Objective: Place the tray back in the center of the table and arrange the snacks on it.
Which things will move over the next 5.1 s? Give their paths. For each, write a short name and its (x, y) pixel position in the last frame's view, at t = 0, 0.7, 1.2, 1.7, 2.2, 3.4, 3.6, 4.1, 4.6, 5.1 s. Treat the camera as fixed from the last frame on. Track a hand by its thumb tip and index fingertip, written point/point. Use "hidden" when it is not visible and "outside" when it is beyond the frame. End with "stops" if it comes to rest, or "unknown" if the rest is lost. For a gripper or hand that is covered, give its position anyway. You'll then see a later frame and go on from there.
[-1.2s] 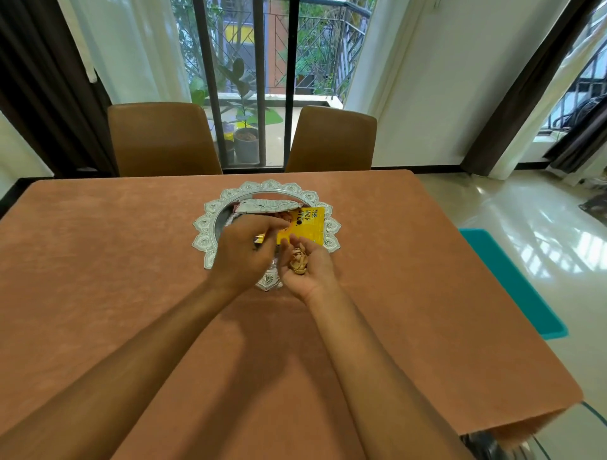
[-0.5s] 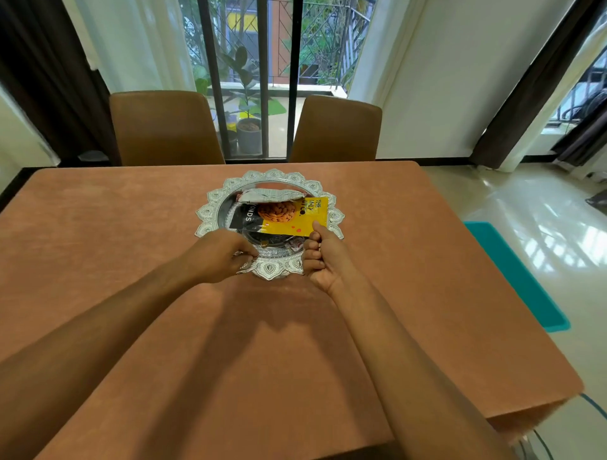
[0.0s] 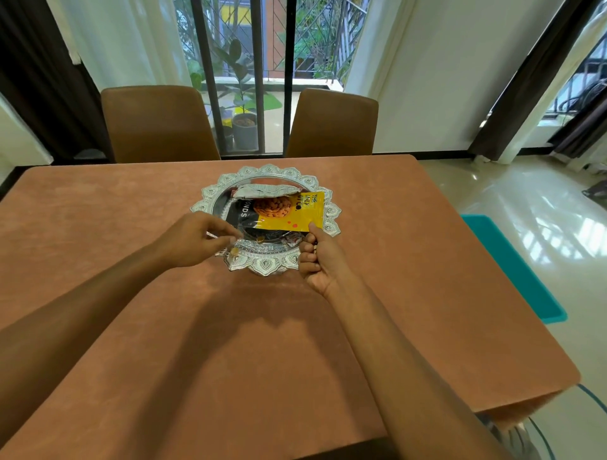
yellow and black snack packet: (276, 212) (276, 212) (276, 212) (276, 212) (276, 212) (276, 212) (276, 212) (263, 175) (281, 228) (277, 236)
left hand: (232, 240)/(241, 236) (251, 243)/(255, 238) (260, 225)/(267, 224) (274, 281)/(271, 254) (260, 275)/(267, 253) (271, 241)/(279, 184) (273, 241)/(289, 184) (238, 178)/(252, 171) (279, 247)/(276, 213) (124, 380)/(133, 376)
right hand: (307, 227)/(311, 240) (291, 227)/(295, 244) (295, 221)/(296, 234) (298, 222)/(299, 239) (297, 224)/(298, 240) (303, 223)/(309, 239) (312, 224)/(315, 241) (314, 230)/(323, 250) (304, 245)/(314, 268) (219, 332)/(240, 365)

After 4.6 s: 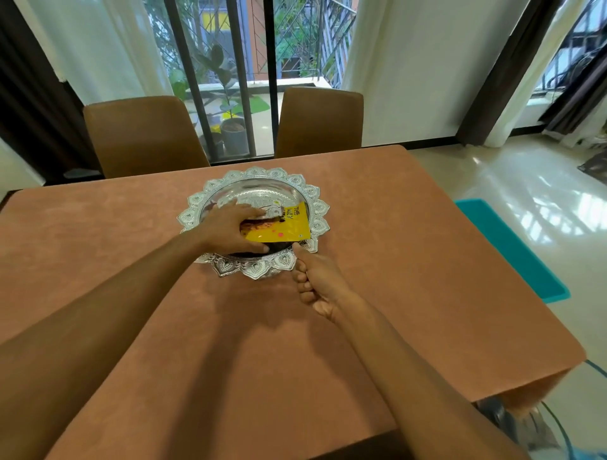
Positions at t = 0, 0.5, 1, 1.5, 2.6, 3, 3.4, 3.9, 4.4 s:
handful of nut scraps: hidden hidden hidden hidden hidden hidden hidden (63, 349) (40, 351)
red plastic bucket: hidden hidden hidden (74, 352) (74, 352) (74, 352) (74, 352) (74, 352) (50, 358)
left hand: (269, 249)/(264, 214) (119, 396)/(128, 391) outside unknown
right hand: (293, 244)/(305, 267) (212, 339)/(236, 371) outside outside outside outside (50, 335)/(45, 350) (74, 350)/(74, 353) (50, 353)/(43, 353)

